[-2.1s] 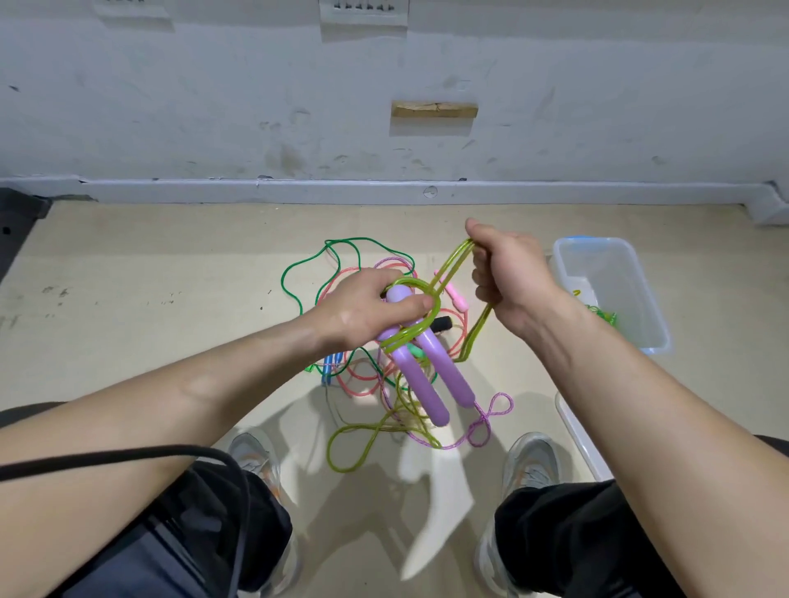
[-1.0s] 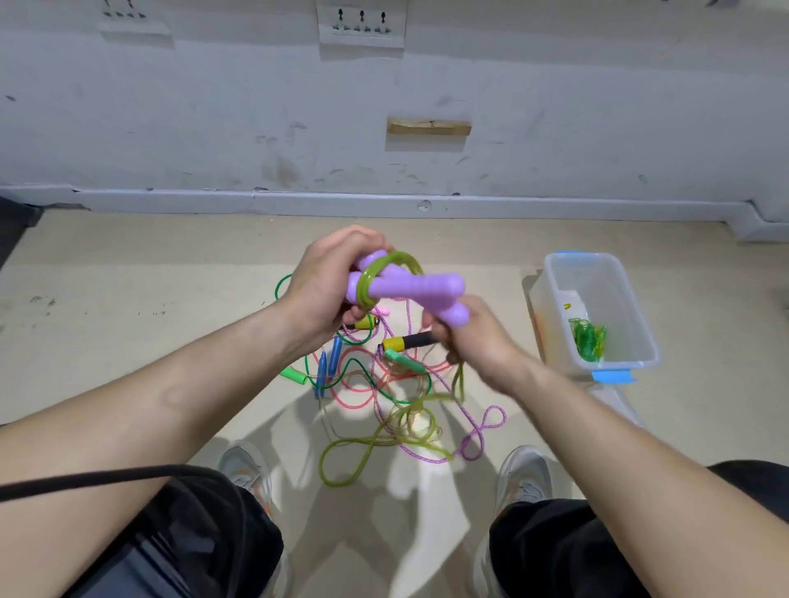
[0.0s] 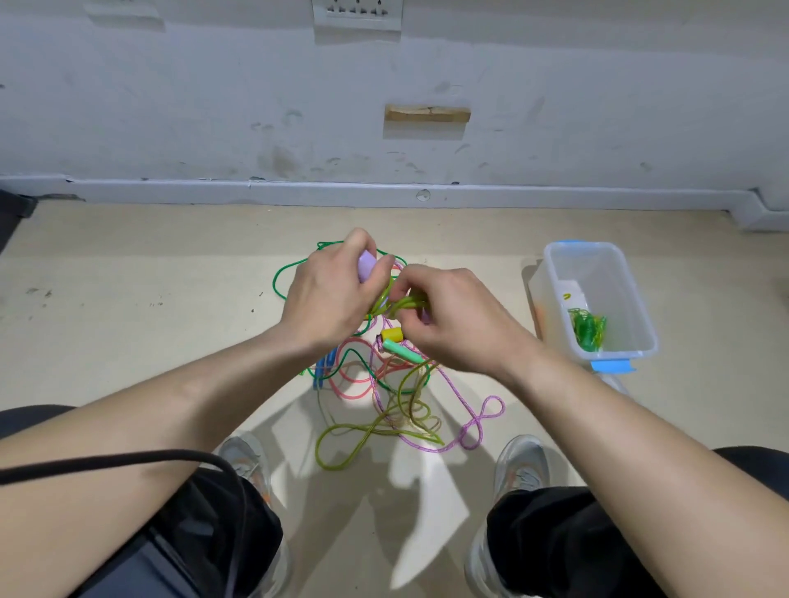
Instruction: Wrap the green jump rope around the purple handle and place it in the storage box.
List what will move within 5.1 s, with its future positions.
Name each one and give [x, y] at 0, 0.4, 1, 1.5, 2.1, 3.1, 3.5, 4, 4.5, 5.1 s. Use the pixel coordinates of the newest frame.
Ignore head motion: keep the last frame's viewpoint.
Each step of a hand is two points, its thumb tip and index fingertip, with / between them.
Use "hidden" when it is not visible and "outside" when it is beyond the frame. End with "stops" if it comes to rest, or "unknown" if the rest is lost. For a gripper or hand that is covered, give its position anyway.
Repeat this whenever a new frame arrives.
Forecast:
green jump rope with purple handles: [387, 300] [405, 309] [375, 278] [394, 325] [369, 249] [396, 307] [385, 261] [385, 302] [394, 264] [384, 304]
left hand: [389, 249]/[370, 260] [390, 262]/[398, 277] [348, 230]/[338, 251] [396, 276]/[378, 283] [335, 223]/[336, 239] [384, 257]/[379, 273] [349, 234]/[354, 255] [370, 251]/[358, 267] [357, 234]/[360, 241] [362, 252]/[351, 270]
right hand: [406, 307]/[393, 297] [424, 278]/[440, 282] [370, 324]/[384, 349] [394, 320]/[405, 314] [395, 312]/[391, 355] [421, 279]/[428, 307] [405, 304]/[397, 338] [401, 312]/[420, 312] [419, 296]/[411, 331] [398, 323]/[419, 334]

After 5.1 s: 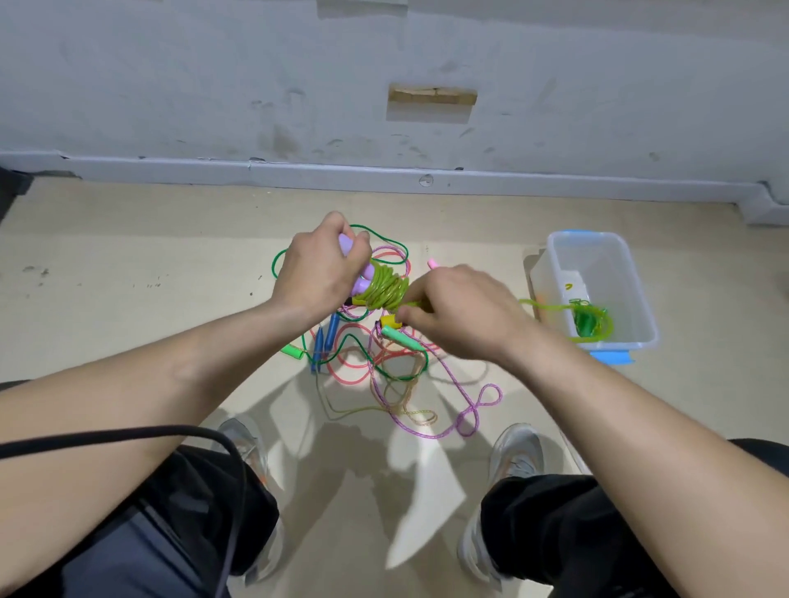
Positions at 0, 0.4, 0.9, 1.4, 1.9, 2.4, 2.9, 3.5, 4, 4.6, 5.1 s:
green jump rope with purple handles: [383, 287] [403, 294] [385, 251] [386, 276] [388, 261] [401, 324] [398, 345] [390, 344] [372, 318] [391, 316] [409, 337]
left hand: [361, 233]/[350, 252] [382, 248]/[375, 263] [339, 229]/[346, 244] [335, 239]/[341, 260] [341, 213]/[339, 233] [395, 262]/[383, 268] [408, 290]/[391, 288] [405, 296]/[387, 289] [385, 265]/[369, 263] [394, 266]/[382, 246] [413, 276]/[401, 263]
right hand: [397, 307]/[418, 318] [421, 280]/[438, 282] [417, 286]/[404, 295] [423, 295]/[433, 304] [447, 291]/[417, 293] [434, 366]/[431, 375] [437, 375]/[438, 394] [425, 357]/[429, 354] [434, 339]/[391, 326] [413, 282]/[420, 298] [422, 250]/[415, 274]

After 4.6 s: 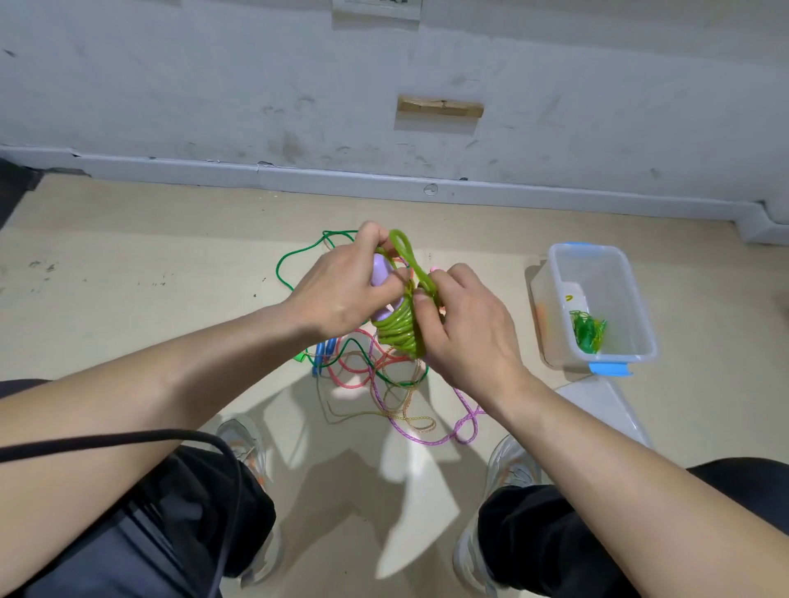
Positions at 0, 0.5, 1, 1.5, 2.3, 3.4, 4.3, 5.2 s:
green jump rope with purple handles: [398, 321] [416, 342] [418, 325] [414, 321] [429, 326] [413, 349] [421, 313] [500, 353]
left hand: [403, 272]/[391, 253] [421, 282]/[410, 270] [433, 292]/[412, 252] [432, 287]/[410, 256] [388, 289]/[403, 264] [386, 293]/[408, 272] [415, 315]/[404, 286] [482, 321]/[511, 282]
right hand: [421, 288]/[427, 304] [431, 258]/[423, 281] [438, 235]/[414, 282] [435, 245]/[442, 289] [441, 258]/[444, 281] [381, 291]/[403, 334] [398, 325]/[421, 325] [495, 321]/[496, 321]

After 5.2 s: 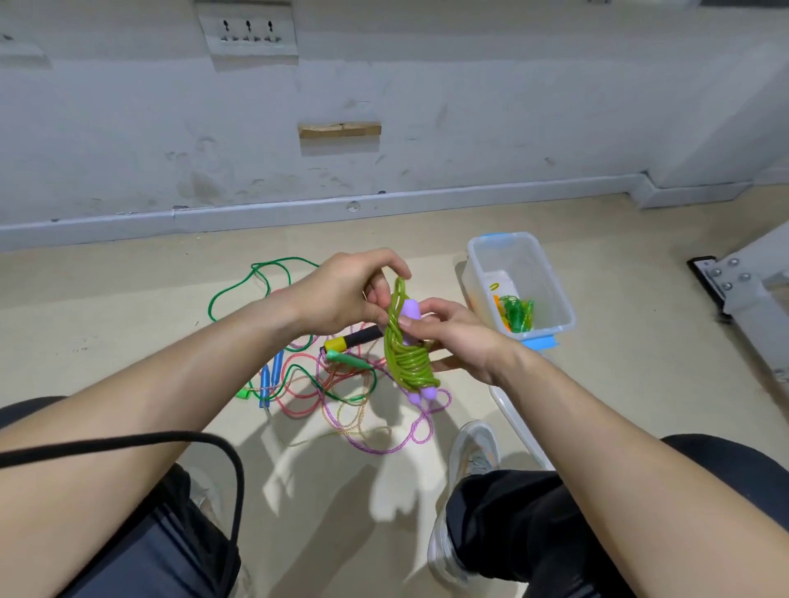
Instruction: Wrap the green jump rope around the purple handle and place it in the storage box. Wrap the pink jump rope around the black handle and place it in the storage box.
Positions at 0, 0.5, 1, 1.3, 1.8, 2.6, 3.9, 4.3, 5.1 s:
green jump rope with purple handles: [407, 349] [480, 250] [521, 248] [521, 266] [491, 284] hidden [503, 282] stops
pink jump rope with black and yellow handles: [355, 339] [355, 339] [355, 339] [355, 339] [355, 339] [355, 339] [335, 319] [342, 260] [328, 313]
left hand: [385, 322]/[404, 282] [478, 206]/[474, 218] [524, 239]/[512, 227] [516, 258]/[518, 253] [483, 264]/[489, 267] [357, 284]/[357, 297] [321, 342]/[304, 315] [310, 301]/[288, 270] [237, 212]/[256, 224]
right hand: [396, 320]/[402, 320] [491, 208]/[493, 224] [537, 238]/[539, 238] [514, 266]/[526, 263] [505, 280]/[498, 262] [394, 263]/[393, 255] [348, 334]/[346, 326] [356, 270]/[340, 268] [317, 341]/[318, 329]

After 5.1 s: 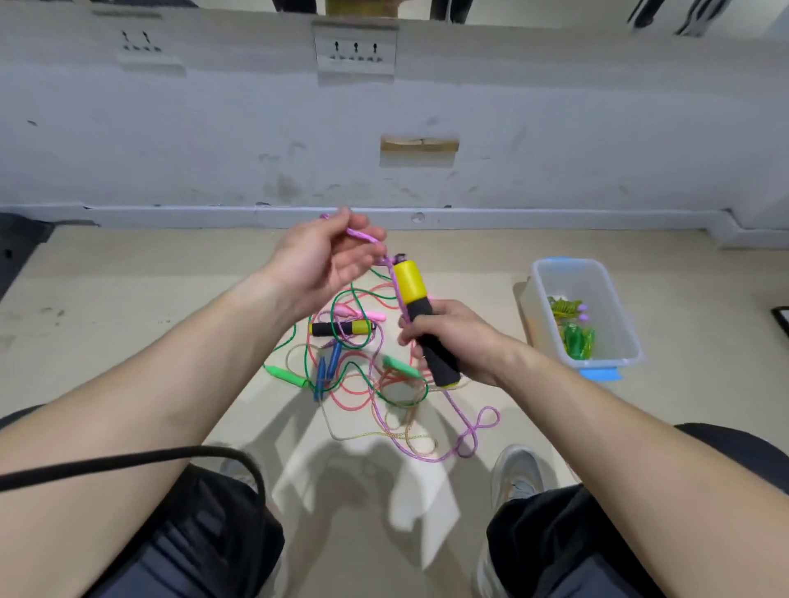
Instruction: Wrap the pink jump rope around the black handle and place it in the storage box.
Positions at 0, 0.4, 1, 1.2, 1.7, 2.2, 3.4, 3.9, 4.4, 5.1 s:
pink jump rope with black and yellow handles: [420, 313] [447, 248] [426, 308] [421, 293] [496, 242] [439, 276] [529, 263] [470, 255] [520, 248] [415, 287]
left hand: [347, 211]/[364, 224] [427, 256]/[447, 299] [367, 217]/[379, 217] [338, 204]/[358, 221] [389, 313]/[393, 325] [375, 217]/[387, 232] [316, 302]/[327, 313] [459, 357]/[465, 353] [388, 277]/[375, 299] [363, 232]/[380, 242]
right hand: [401, 339]/[403, 328] [421, 240]/[426, 246] [409, 309]/[393, 318] [403, 305]/[407, 316] [474, 238]/[477, 242] [416, 284]/[416, 287] [510, 264]/[516, 263] [444, 242]/[448, 248] [499, 247]/[499, 250] [391, 293]/[386, 294]

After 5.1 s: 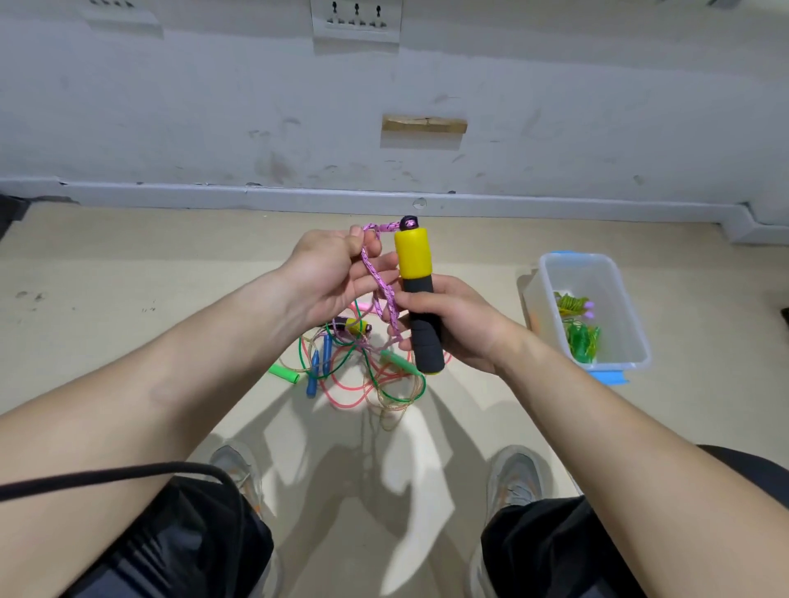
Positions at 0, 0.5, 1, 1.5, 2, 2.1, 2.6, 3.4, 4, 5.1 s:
pink jump rope with black and yellow handles: [418, 292] [458, 285] [426, 289] [505, 235] [453, 273] [438, 276] [420, 268] [493, 229] [450, 239] [437, 247]
left hand: [360, 230]/[380, 242] [384, 240]/[398, 253] [390, 251]/[398, 264] [388, 329]/[378, 346] [384, 173]/[400, 190] [377, 176]/[389, 191] [374, 199]/[391, 205] [363, 318]/[363, 337] [366, 162]/[378, 205] [366, 168]/[380, 188]
right hand: [391, 301]/[386, 302] [435, 272]/[443, 290] [391, 298]/[392, 301] [471, 220]/[477, 226] [417, 266]/[422, 267] [404, 268]/[406, 272] [385, 265]/[380, 271] [460, 215]/[460, 219] [417, 233]/[416, 237] [402, 240]/[401, 243]

